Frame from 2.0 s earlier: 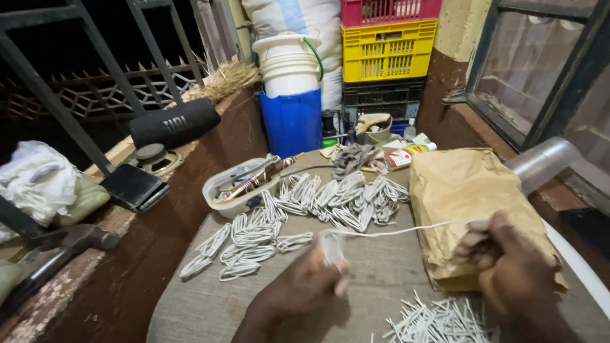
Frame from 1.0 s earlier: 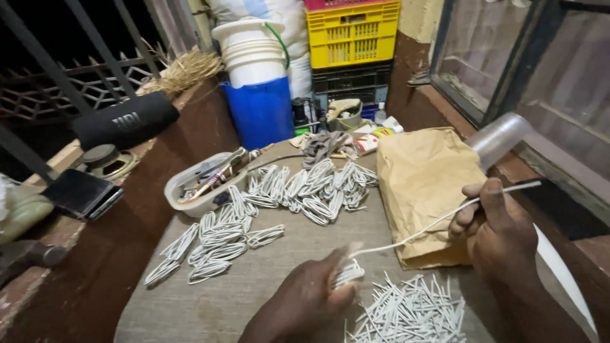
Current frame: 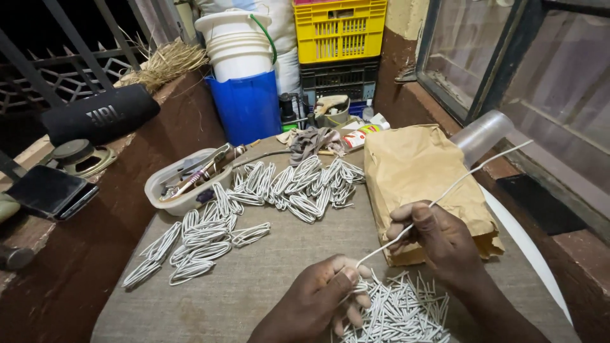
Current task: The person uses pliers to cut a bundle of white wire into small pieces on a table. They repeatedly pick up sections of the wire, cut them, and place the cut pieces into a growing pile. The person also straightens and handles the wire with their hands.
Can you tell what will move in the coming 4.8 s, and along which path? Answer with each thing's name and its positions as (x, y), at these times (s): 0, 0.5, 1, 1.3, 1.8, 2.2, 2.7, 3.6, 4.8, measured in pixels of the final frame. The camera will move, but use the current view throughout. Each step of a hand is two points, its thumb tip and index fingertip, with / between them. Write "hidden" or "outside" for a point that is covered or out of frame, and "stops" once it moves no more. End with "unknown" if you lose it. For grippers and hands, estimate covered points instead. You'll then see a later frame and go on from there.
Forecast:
partly coiled white wire: (393, 242) (387, 246) (402, 238) (396, 245) (395, 247) (405, 255) (387, 251) (376, 240) (338, 234)
left hand: (358, 270)/(372, 276) (343, 255)/(355, 240) (367, 266)/(380, 265) (369, 279)/(387, 272) (360, 272)/(381, 264) (386, 287)/(412, 273) (371, 279)/(393, 274) (356, 263)/(360, 244) (284, 235)/(259, 206)
right hand: (418, 210)/(392, 219) (421, 227)/(396, 230) (432, 199)/(405, 212) (420, 201)/(395, 215) (421, 212)/(397, 220) (427, 202)/(399, 216) (389, 237)/(381, 229) (402, 215)/(401, 217) (392, 237)/(369, 233)

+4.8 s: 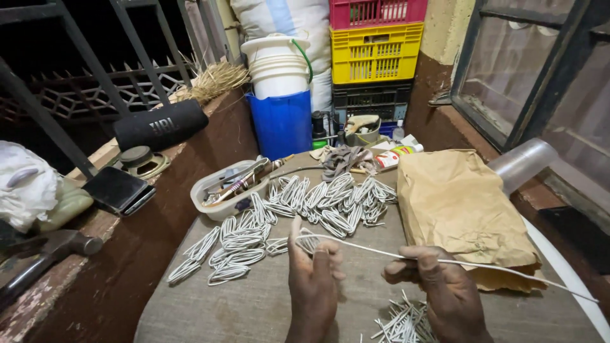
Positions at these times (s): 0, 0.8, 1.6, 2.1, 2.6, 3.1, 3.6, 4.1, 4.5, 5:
partly coiled white wire: (372, 250) (408, 235) (425, 241) (443, 275) (447, 269) (432, 259) (427, 260) (426, 257) (440, 254) (453, 264)
left hand: (320, 246)/(296, 216) (351, 253)/(355, 230) (373, 268)/(377, 245) (396, 308)/(411, 299) (398, 305)/(405, 312) (378, 285)/(379, 282) (373, 282)/(378, 289) (377, 294)/(394, 282) (395, 294)/(405, 267) (414, 316)/(417, 280)
right hand: (427, 257)/(402, 251) (482, 225)/(457, 231) (513, 215)/(485, 220) (520, 207)/(489, 217) (513, 212)/(484, 219) (512, 227)/(482, 234) (506, 221)/(479, 226) (496, 221)/(471, 221) (500, 215)/(479, 207) (505, 216)/(484, 208)

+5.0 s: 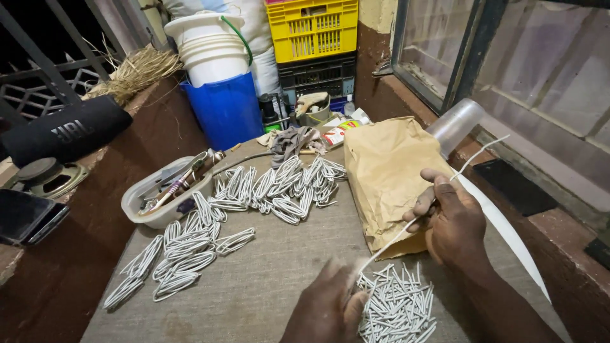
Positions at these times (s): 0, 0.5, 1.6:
left hand: (367, 291)/(369, 254) (367, 299)/(366, 269) (365, 303)/(374, 260)

